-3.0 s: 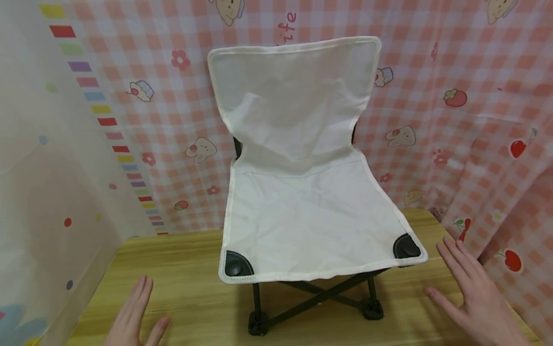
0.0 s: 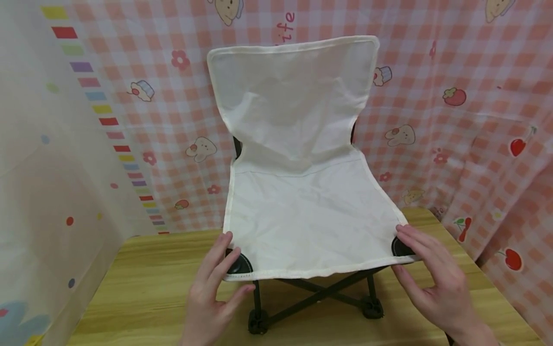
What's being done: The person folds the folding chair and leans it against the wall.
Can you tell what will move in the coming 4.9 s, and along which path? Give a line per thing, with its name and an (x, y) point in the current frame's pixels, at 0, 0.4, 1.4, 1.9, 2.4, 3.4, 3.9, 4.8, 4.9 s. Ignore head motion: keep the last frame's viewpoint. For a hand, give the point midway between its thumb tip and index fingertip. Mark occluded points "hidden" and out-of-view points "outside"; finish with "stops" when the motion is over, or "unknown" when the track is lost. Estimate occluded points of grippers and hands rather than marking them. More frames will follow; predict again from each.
right hand: (389, 246) (388, 248) (398, 250) (396, 249) (394, 247) (389, 244) (387, 242) (384, 237) (383, 236)

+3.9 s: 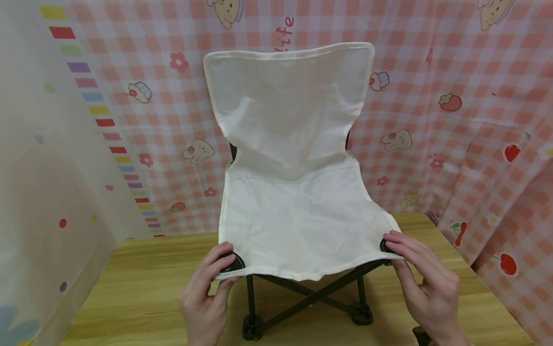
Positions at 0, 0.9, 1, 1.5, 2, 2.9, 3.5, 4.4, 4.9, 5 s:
left hand: (237, 261) (240, 257) (240, 257) (242, 254) (244, 252) (250, 249) (253, 246) (258, 243) (261, 241) (262, 240)
right hand: (384, 245) (381, 241) (381, 240) (379, 238) (378, 236) (375, 233) (372, 231) (367, 228) stops

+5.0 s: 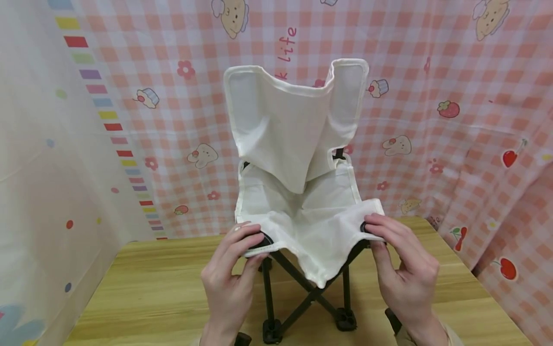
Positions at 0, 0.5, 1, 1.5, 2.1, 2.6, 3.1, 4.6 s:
right hand: (365, 228) (361, 226) (358, 226) (356, 225) (352, 225) (349, 224) (346, 223) (336, 222)

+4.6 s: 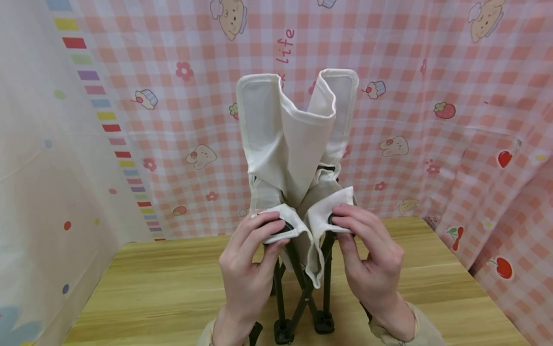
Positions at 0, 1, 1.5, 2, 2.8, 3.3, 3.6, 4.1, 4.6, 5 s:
left hand: (285, 228) (290, 227) (290, 226) (290, 227) (290, 227) (287, 227) (285, 228) (277, 227) (260, 240) (253, 246)
right hand: (333, 222) (325, 223) (320, 224) (313, 224) (309, 225) (311, 226) (313, 225) (322, 225) (344, 227) (354, 230)

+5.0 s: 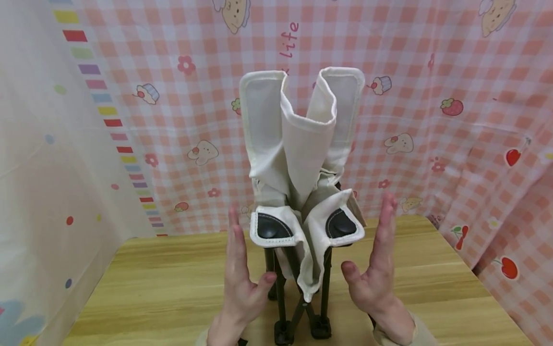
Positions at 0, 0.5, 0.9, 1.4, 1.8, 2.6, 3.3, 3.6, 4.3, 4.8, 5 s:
left hand: (255, 244) (251, 253) (249, 264) (258, 283) (265, 300) (278, 327) (280, 335) (283, 336) stops
right hand: (358, 229) (356, 241) (349, 251) (339, 273) (337, 287) (325, 318) (319, 326) stops

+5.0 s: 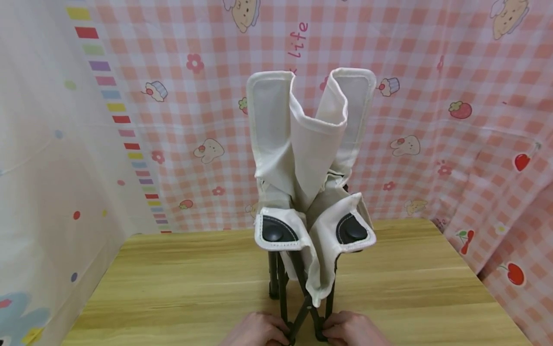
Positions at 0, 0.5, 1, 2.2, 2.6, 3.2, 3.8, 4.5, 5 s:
white fabric folding chair: (307, 207) (305, 206) (305, 204) (303, 196) (301, 192) (299, 188) (296, 182) (294, 176) (292, 171)
left hand: (286, 339) (286, 337) (286, 332) (286, 320) (286, 315) (284, 308) (282, 299) (280, 290) (279, 283)
right hand: (322, 330) (321, 327) (319, 325) (316, 312) (314, 308) (312, 300) (309, 292) (307, 283) (306, 278)

